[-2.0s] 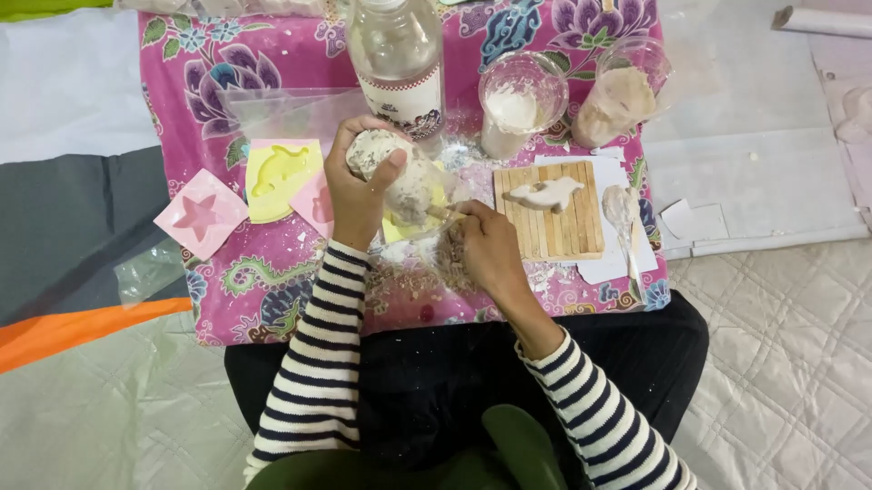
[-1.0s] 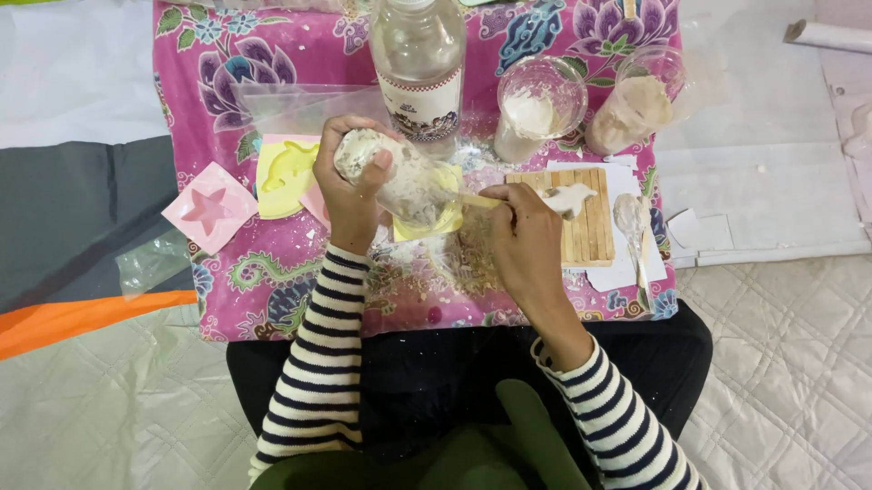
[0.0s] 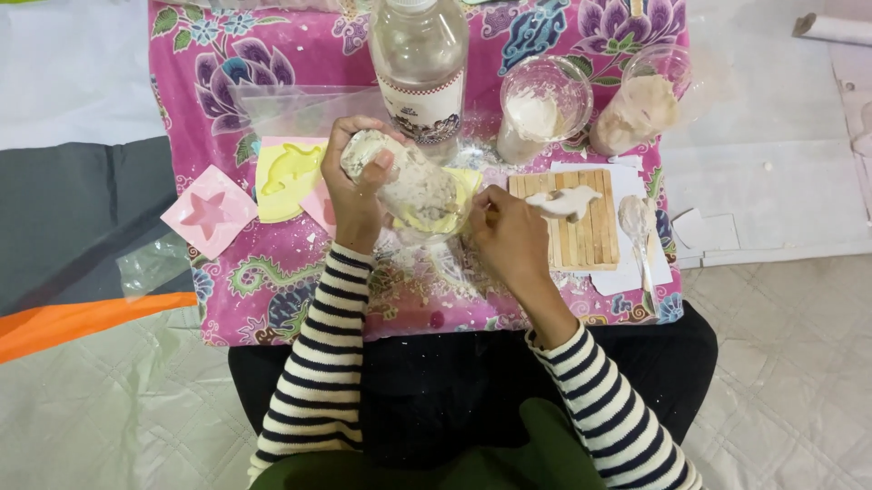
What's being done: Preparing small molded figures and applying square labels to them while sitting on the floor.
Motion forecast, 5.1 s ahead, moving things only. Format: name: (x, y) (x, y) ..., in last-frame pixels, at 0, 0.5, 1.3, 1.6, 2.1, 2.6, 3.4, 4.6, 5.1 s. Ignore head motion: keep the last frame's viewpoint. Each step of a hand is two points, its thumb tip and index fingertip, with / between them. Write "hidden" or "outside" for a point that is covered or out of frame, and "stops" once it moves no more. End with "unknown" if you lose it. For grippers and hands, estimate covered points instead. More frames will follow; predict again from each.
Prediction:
clear plastic mixing cup: (405, 185) (400, 172) (355, 179) (357, 178) (389, 175) (400, 182) (398, 176) (370, 171) (361, 170)
wooden stirring stick: (459, 211) (470, 207) (465, 203) (482, 202) (418, 211) (424, 201) (432, 193) (457, 215) (457, 199)
left hand: (384, 149)/(374, 125) (338, 129)/(349, 109) (291, 140)/(321, 128) (301, 139)/(328, 131) (315, 139)/(355, 125) (339, 143)/(366, 126) (348, 135)/(356, 123) (331, 136)/(327, 113) (309, 129)/(318, 112)
right hand: (474, 213)/(472, 214) (488, 213)/(480, 214) (482, 207)/(481, 210) (514, 207)/(510, 212) (430, 198)/(435, 210) (416, 203)/(422, 206) (447, 194)/(424, 177) (478, 218)/(472, 218) (476, 205)/(466, 205)

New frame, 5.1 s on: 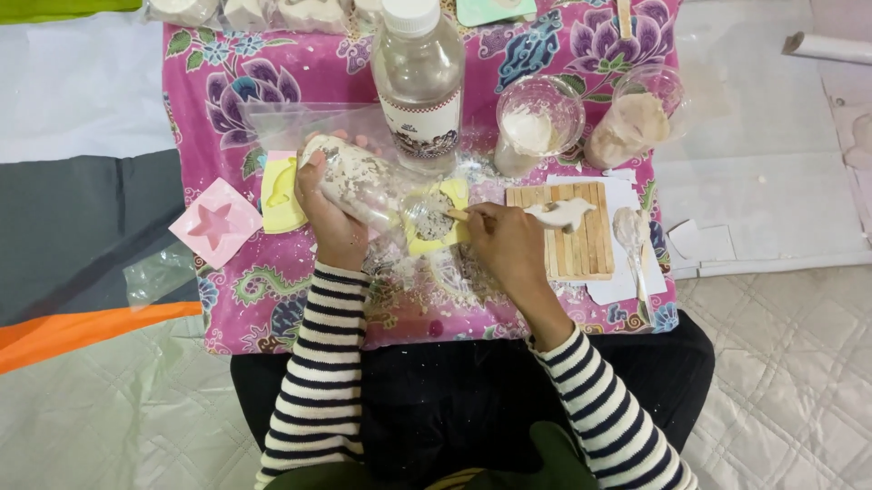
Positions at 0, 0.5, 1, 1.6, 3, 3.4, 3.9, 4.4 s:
clear plastic mixing cup: (364, 186) (386, 190) (421, 203) (424, 202) (407, 202) (409, 201) (412, 202) (422, 196)
wooden stirring stick: (455, 214) (468, 225) (486, 229) (488, 227) (421, 229) hidden hidden hidden
left hand: (315, 148)/(323, 133) (344, 150)/(347, 136) (420, 172)/(391, 139) (379, 148)/(378, 130) (344, 159)/(352, 146) (344, 166)/(352, 151) (351, 155)/(362, 139) (363, 147)/(372, 134)
right hand: (473, 220)/(464, 219) (488, 231)/(476, 226) (511, 238)/(497, 228) (491, 228)/(482, 231) (436, 237)/(442, 249) (472, 212)/(471, 225) (461, 227)/(470, 238) (483, 207)/(480, 215)

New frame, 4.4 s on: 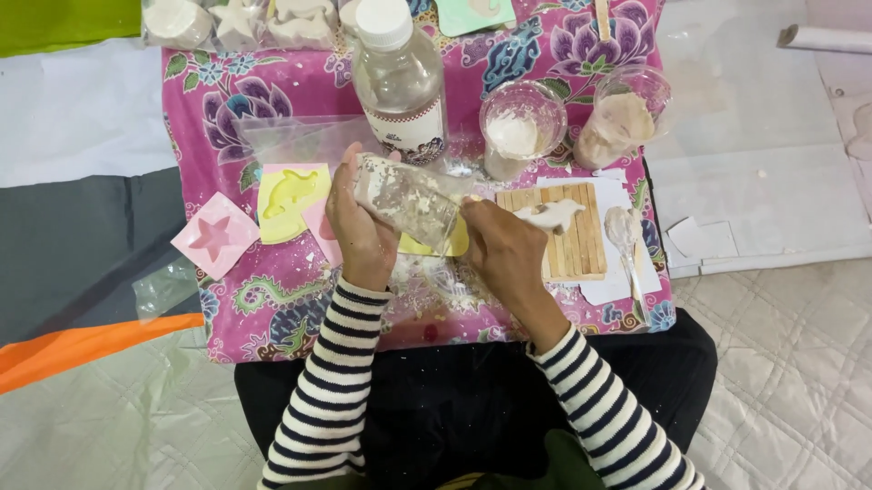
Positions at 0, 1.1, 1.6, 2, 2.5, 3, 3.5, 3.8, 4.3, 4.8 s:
clear plastic mixing cup: (409, 200) (346, 179) (345, 210) (359, 210) (393, 222) (396, 231) (406, 229) (417, 240) (427, 251) (437, 242)
wooden stirring stick: hidden (458, 218) (449, 230) (473, 238) hidden hidden hidden hidden (431, 263) (447, 245)
left hand: (347, 155)/(358, 142) (274, 147)/(284, 135) (277, 176)/(306, 160) (284, 187)/(317, 170) (328, 177)/(368, 170) (341, 171)/(370, 174) (347, 177)/(371, 180) (360, 184)/(379, 190) (365, 188)/(383, 192) (385, 186)/(402, 189)
right hand: (468, 209)/(467, 217) (482, 230)/(479, 236) (480, 253)/(468, 257) (515, 267)/(509, 272) (424, 204)/(427, 227) (427, 237)/(425, 255) (437, 264)/(445, 263) (423, 262)/(415, 257) (448, 265)/(441, 267) (456, 267)/(441, 232)

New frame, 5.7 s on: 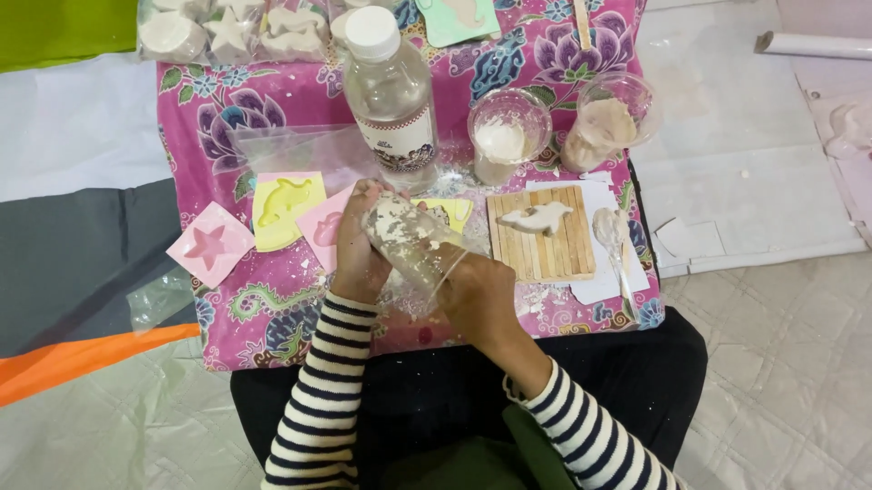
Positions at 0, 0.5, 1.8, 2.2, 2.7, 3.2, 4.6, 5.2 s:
clear plastic mixing cup: (413, 240) (404, 219) (249, 270) (254, 265) (268, 245) (260, 274) (267, 278) (267, 278)
wooden stirring stick: (442, 248) (442, 247) (452, 234) (451, 244) (456, 238) (456, 257) (456, 253) (466, 239)
yellow silicone mold with round cavity: (443, 220) (443, 220) (443, 220) (443, 220) (443, 220) (443, 220) (448, 245) (448, 244)
left hand: (370, 185)/(379, 190) (350, 159)/(353, 161) (215, 312)/(239, 275) (224, 304)/(255, 270) (286, 271)/(267, 264) (289, 280)/(224, 282) (407, 257)/(410, 264) (408, 257)/(410, 262)
right hand: (448, 272)/(450, 282) (456, 259)/(436, 256) (472, 251)/(454, 237) (464, 261)/(445, 245) (477, 254)/(460, 238) (469, 275)/(468, 279) (470, 266)/(469, 266) (467, 247)/(468, 250)

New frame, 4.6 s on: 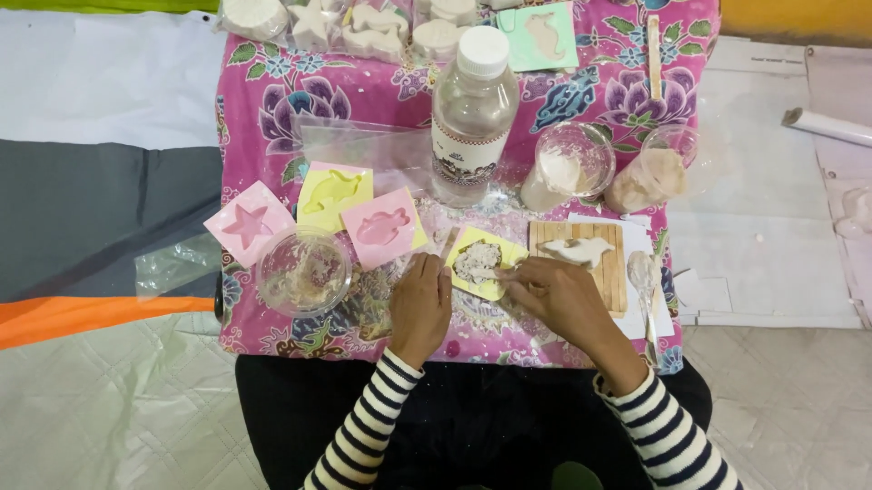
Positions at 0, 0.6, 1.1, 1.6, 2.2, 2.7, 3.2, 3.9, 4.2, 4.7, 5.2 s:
wooden stirring stick: (496, 272) (503, 259) (505, 253) (515, 252) (502, 248) (533, 250) (492, 291) (523, 313) (515, 307) (505, 316) (495, 303)
yellow silicone mold with round cavity: (482, 263) (479, 262) (482, 262) (483, 262) (479, 263) (495, 264) (485, 274) (490, 287) (488, 287) (467, 275) (454, 269)
left hand: (444, 269)/(443, 277) (445, 270)/(443, 275) (444, 271)/(442, 277) (445, 271)/(443, 278) (443, 271)/(441, 278) (457, 269)/(457, 288) (452, 267)/(448, 288) (458, 288)/(455, 304) (464, 288)/(458, 306) (436, 293)/(432, 310) (425, 293)/(421, 306)
right hand: (509, 287)/(506, 286) (505, 268)/(504, 271) (539, 250)/(531, 254) (541, 248)/(544, 249) (511, 249)/(509, 253) (564, 249)/(551, 247) (494, 316)/(496, 309) (535, 333)/(534, 323) (522, 333)/(532, 319) (520, 345)/(522, 330) (482, 301)/(489, 308)

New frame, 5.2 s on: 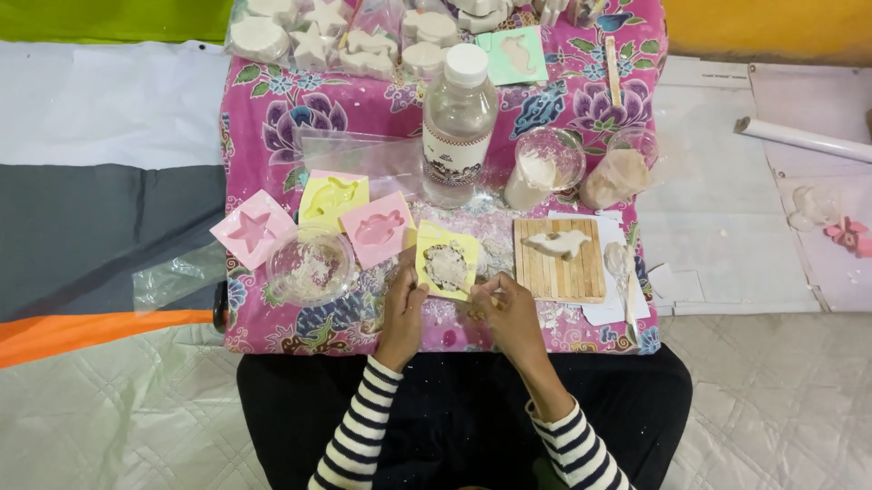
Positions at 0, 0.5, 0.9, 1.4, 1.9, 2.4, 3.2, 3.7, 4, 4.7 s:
wooden stirring stick: (485, 287) (489, 295) (471, 293) (477, 286) (527, 267) (514, 264) (554, 283) stops
yellow silicone mold with round cavity: (447, 261) (452, 264) (445, 278) (440, 273) (417, 261) (405, 231) (427, 239) (430, 240) (432, 242) (440, 243)
left hand: (422, 285)/(419, 296) (433, 289)/(430, 297) (420, 295)/(423, 265) (409, 280)/(418, 265) (404, 269)/(400, 248) (394, 251)/(383, 227) (404, 263)/(402, 242) (423, 256)/(406, 237) (424, 251)/(406, 226) (436, 258)/(427, 238)
right hand: (473, 291)/(480, 297) (469, 293)/(480, 297) (470, 297)/(484, 296) (470, 294)/(475, 290) (532, 276)/(540, 273) (516, 261)/(524, 251) (431, 250)/(445, 243) (438, 248)/(458, 219) (433, 252)/(453, 233) (441, 254)/(458, 226)

